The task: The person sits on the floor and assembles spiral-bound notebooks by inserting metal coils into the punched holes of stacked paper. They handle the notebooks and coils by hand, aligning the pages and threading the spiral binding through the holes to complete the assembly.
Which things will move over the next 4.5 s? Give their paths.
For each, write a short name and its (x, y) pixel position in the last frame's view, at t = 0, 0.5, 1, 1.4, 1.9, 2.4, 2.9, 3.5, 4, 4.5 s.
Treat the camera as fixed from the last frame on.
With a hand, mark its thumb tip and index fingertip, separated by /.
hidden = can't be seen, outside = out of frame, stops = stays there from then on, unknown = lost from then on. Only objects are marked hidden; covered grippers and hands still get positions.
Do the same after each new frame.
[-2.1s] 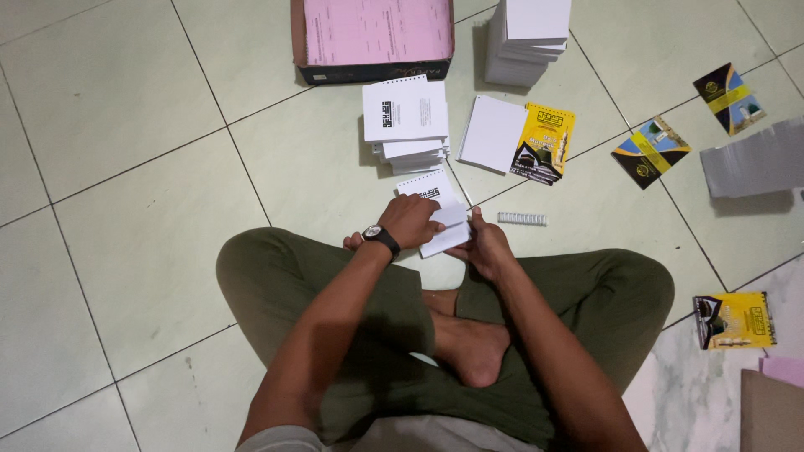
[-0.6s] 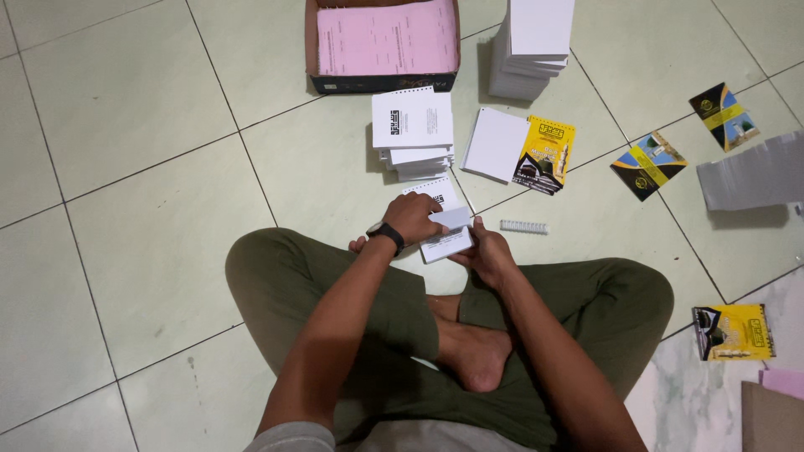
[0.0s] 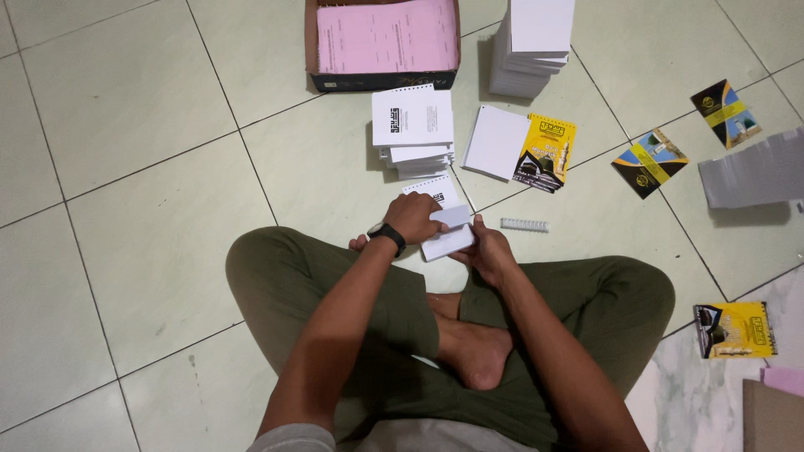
stack of punched white pages: (438, 217) (439, 217) (438, 218) (439, 217) (439, 217) (439, 218) (440, 226) (394, 217) (392, 219) (417, 214)
left hand: (446, 228)/(440, 217) (446, 228)/(442, 221) (446, 227)/(441, 220) (447, 228)/(440, 220) (447, 229)/(441, 223) (447, 226)/(442, 220) (428, 228)/(425, 220) (385, 219)/(376, 214) (386, 223)/(377, 213) (424, 234)/(415, 219)
right hand: (477, 213)/(461, 228) (477, 212)/(459, 228) (477, 214)/(461, 228) (472, 220)/(461, 227) (463, 242)/(467, 218) (463, 246)/(467, 218) (475, 246)/(478, 226) (435, 137)/(451, 118) (428, 143)/(443, 125) (469, 208)/(433, 217)

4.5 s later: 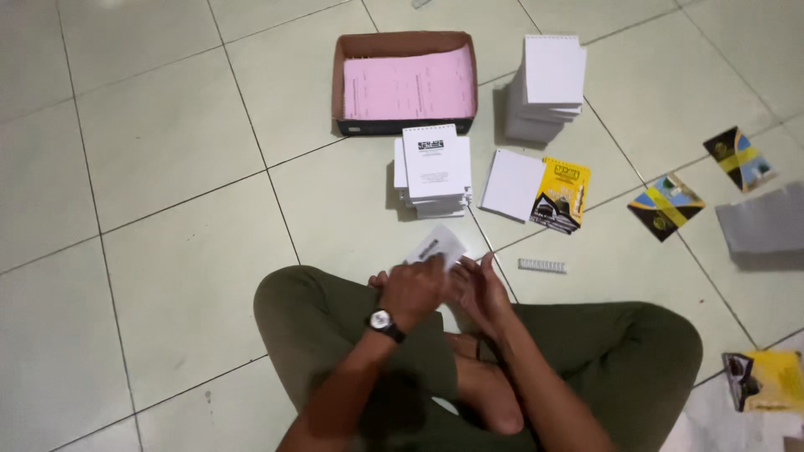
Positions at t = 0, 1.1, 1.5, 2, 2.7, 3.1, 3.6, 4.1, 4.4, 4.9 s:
stack of punched white pages: (437, 254) (466, 250) (466, 252) stops
left hand: (444, 273)/(435, 259) (478, 250)/(465, 245) stops
right hand: (489, 249)/(454, 257) (524, 241)/(491, 252) (522, 248)/(497, 259) (524, 244)/(492, 254) (524, 246)/(496, 257) (524, 246)/(498, 257) (528, 241)/(505, 256) (527, 241)/(506, 255) (525, 242)/(500, 252) (498, 248)/(492, 250)

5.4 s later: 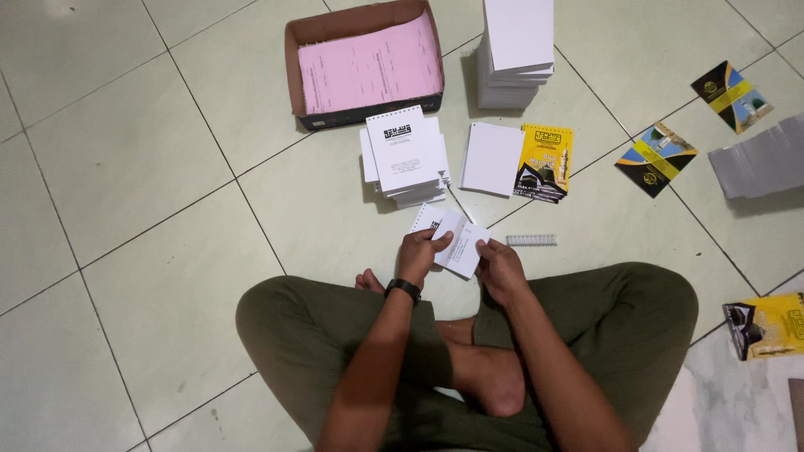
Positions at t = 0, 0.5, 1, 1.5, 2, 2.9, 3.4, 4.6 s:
left hand: (453, 235)/(448, 237) (450, 235)/(448, 237) (453, 238)/(451, 237) (452, 237)/(450, 236) (453, 237)/(450, 236) (456, 238)/(448, 226) (460, 247)/(466, 239) (462, 259)/(465, 247)

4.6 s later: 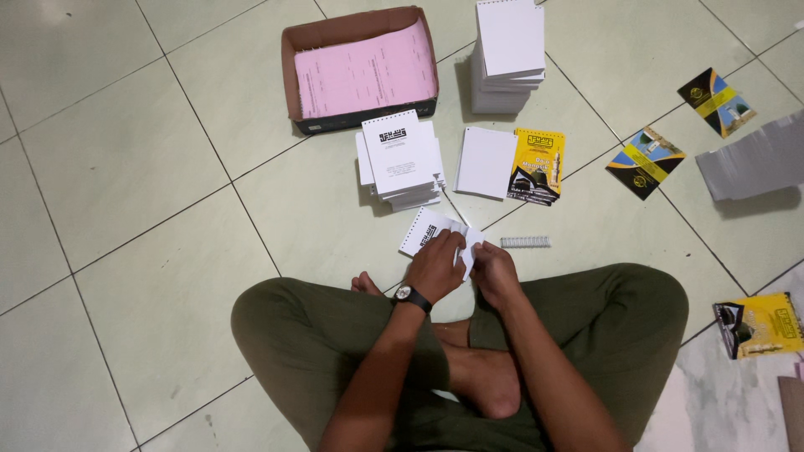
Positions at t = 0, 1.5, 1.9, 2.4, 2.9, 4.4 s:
stack of punched white pages: (442, 241) (375, 247) (379, 246) (363, 244) (463, 240) (465, 249)
set of printed white pages: hidden (466, 179) (397, 146) stops
left hand: (459, 260)/(461, 249) (345, 254)/(328, 219) (357, 254)/(346, 219) (351, 257)/(341, 218) (446, 273)/(426, 238) (463, 251)/(460, 235)
right hand: (474, 244)/(468, 243) (491, 176)/(496, 165) (411, 142)/(411, 136) (421, 149)/(444, 163) (472, 243)/(471, 225) (533, 199)/(536, 165)

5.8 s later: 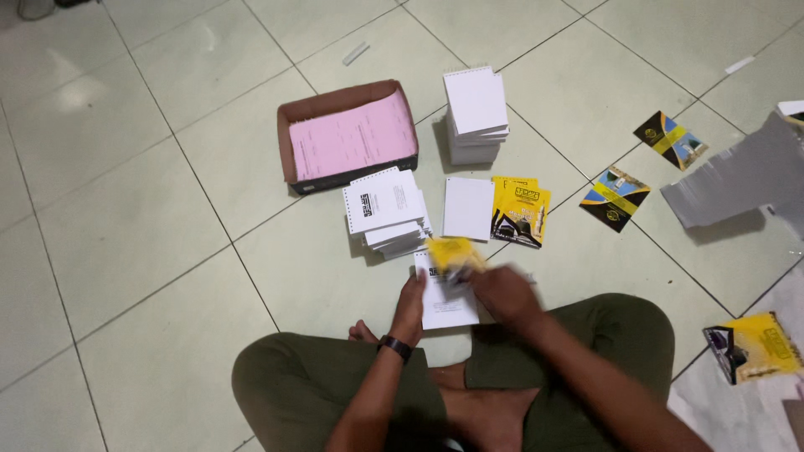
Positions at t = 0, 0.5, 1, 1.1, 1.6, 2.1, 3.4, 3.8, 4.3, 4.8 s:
stack of punched white pages: (447, 294) (438, 294) (432, 291) (432, 292) (434, 291) (442, 275) (411, 270) (410, 269) (435, 293) (451, 317)
yellow printed notebook cover: (455, 261) (434, 290) (432, 288) (431, 288) hidden hidden hidden hidden hidden hidden
blank white cover sheet: (469, 208) (469, 208) (465, 207) (466, 209) (436, 288) (445, 278) (415, 271) (414, 271) (437, 292) (453, 317)
white wire binding coil: (512, 280) (512, 280) (512, 280) (512, 280) (512, 280) (512, 280) (481, 283) (470, 307) (482, 267) (465, 279)
white wire binding coil: hidden hidden hidden hidden hidden hidden (462, 280) (464, 261) stops
left hand: (427, 264)/(436, 264) (433, 284)/(428, 271) (428, 281)/(421, 269) (430, 283)/(422, 269) (433, 284)/(421, 267) (426, 290)/(422, 273) (403, 280)/(395, 274) (402, 281)/(393, 274) (430, 291)/(418, 273) (455, 310)/(441, 286)
right hand: (475, 287)/(480, 289) (465, 244)/(465, 215) (470, 238)/(467, 237) (480, 243)/(468, 228) (445, 309)/(437, 291) (457, 288)/(458, 276) (475, 297)/(494, 268) (481, 289)/(481, 276) (494, 273)/(484, 257) (463, 282)/(461, 272)

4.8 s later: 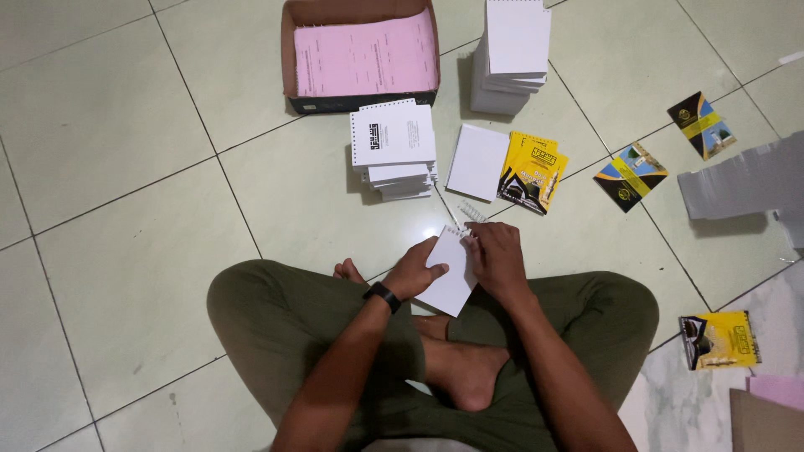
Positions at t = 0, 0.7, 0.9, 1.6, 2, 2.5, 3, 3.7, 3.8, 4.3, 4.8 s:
white wire binding coil: (465, 235) (478, 242) (477, 242) (477, 245) (478, 246) (478, 248) (475, 247) (471, 246) (470, 245) (468, 245) (462, 245)
left hand: (453, 265)/(440, 237) (453, 271)/(445, 238) (450, 272)/(445, 238) (450, 276)/(454, 245) (451, 278)/(457, 253) (446, 277)/(454, 254) (441, 276)/(449, 248) (443, 274)/(441, 241) (440, 271)/(437, 238) stops
right hand: (467, 238)/(466, 227) (470, 245)/(473, 230) (470, 250)/(471, 238) (464, 252)/(468, 246) (463, 251)/(466, 244) (462, 254)/(470, 246) (465, 253)/(470, 253) (466, 252)/(472, 252) (468, 249)/(470, 249) (469, 254)/(473, 253) (470, 257)/(473, 261)

